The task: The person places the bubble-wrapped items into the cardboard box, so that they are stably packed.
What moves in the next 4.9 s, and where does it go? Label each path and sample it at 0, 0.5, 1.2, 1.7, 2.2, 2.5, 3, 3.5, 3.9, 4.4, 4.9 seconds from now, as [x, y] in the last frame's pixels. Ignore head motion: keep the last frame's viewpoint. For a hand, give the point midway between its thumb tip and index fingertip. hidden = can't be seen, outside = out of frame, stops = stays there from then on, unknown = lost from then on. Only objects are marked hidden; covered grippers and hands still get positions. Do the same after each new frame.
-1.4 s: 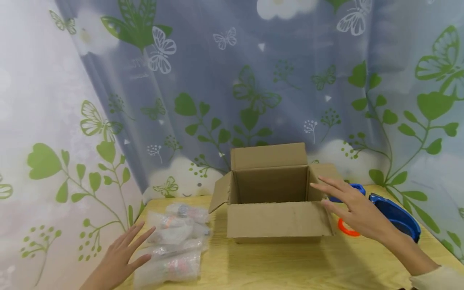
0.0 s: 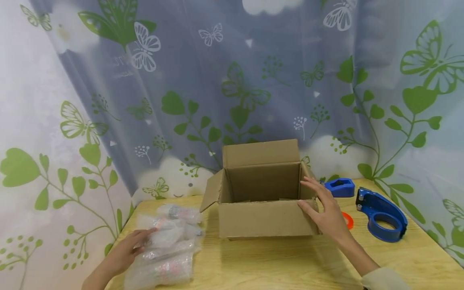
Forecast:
bubble-wrapped white tube: [164, 237] [160, 223] [174, 182] [224, 162] [262, 172] [270, 179] [274, 187] [274, 189] hidden hidden hidden
left hand: [157, 234] [154, 223] [169, 188] [214, 169] [249, 175] [258, 181] [261, 188] [260, 189] [259, 188] [241, 185] [201, 207]

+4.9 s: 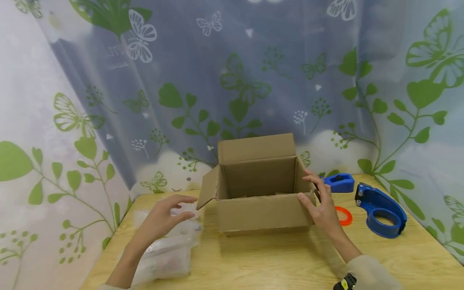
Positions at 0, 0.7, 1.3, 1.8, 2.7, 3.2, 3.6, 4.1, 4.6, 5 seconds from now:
long slim bubble-wrapped item: [165, 243] [165, 243] [164, 246] [160, 231] [167, 200] [197, 181] [231, 173] [261, 167] [270, 172] [270, 182]
left hand: [199, 203] [158, 232] [160, 240] [154, 227] [157, 198] [186, 179] [215, 172] [245, 166] [256, 171] [257, 180]

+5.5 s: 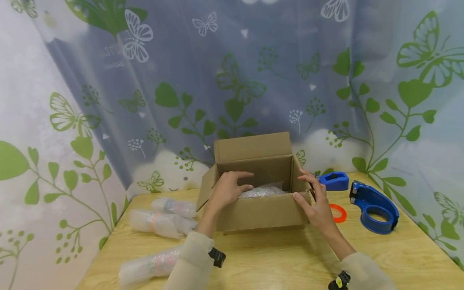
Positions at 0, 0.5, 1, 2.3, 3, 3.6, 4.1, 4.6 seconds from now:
thick bubble-wrapped bottle with pink print: [151, 266] [151, 266] [151, 266] [160, 264] [154, 253] [149, 224] [181, 199] [210, 180]
left hand: [253, 179] [251, 173] [226, 176] [162, 256] [155, 246] [151, 218] [179, 194] [205, 178]

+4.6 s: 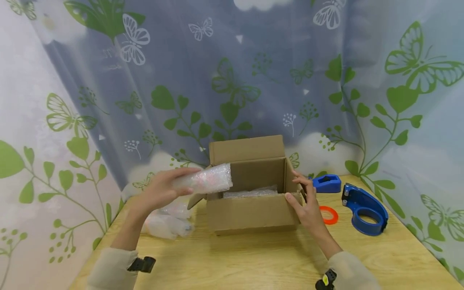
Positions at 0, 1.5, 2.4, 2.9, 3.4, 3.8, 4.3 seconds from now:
thick bubble-wrapped bottle with pink print: [202, 180] [256, 186] hidden hidden [240, 194] stops
left hand: [199, 179] [250, 182] [251, 183] [252, 181] [223, 170] [176, 181] [157, 203]

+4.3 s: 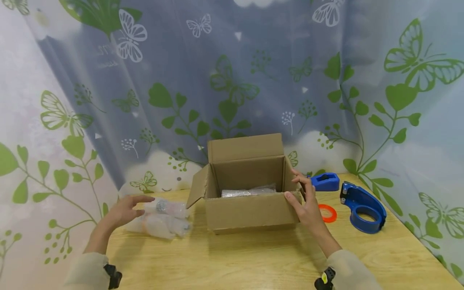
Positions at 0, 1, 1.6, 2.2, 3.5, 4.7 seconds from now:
bubble-wrapped item with orange band: [151, 225] [151, 225] [141, 230] [136, 205] [223, 164] [250, 182]
left hand: [155, 202] [155, 219] [144, 223] [143, 198] [221, 164] [247, 177]

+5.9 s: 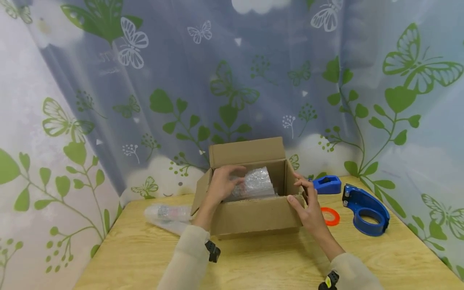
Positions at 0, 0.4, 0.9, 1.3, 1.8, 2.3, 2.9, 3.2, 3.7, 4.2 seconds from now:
small bubble-wrapped pink bottle: [170, 213] [170, 213] [170, 213] [170, 213] [170, 213] [174, 213] [172, 215] [171, 219] [164, 208] [164, 189]
left hand: [244, 172] [234, 164] [188, 173] [175, 186] [175, 200] [175, 209] [172, 213] [171, 217] [165, 207] [163, 188]

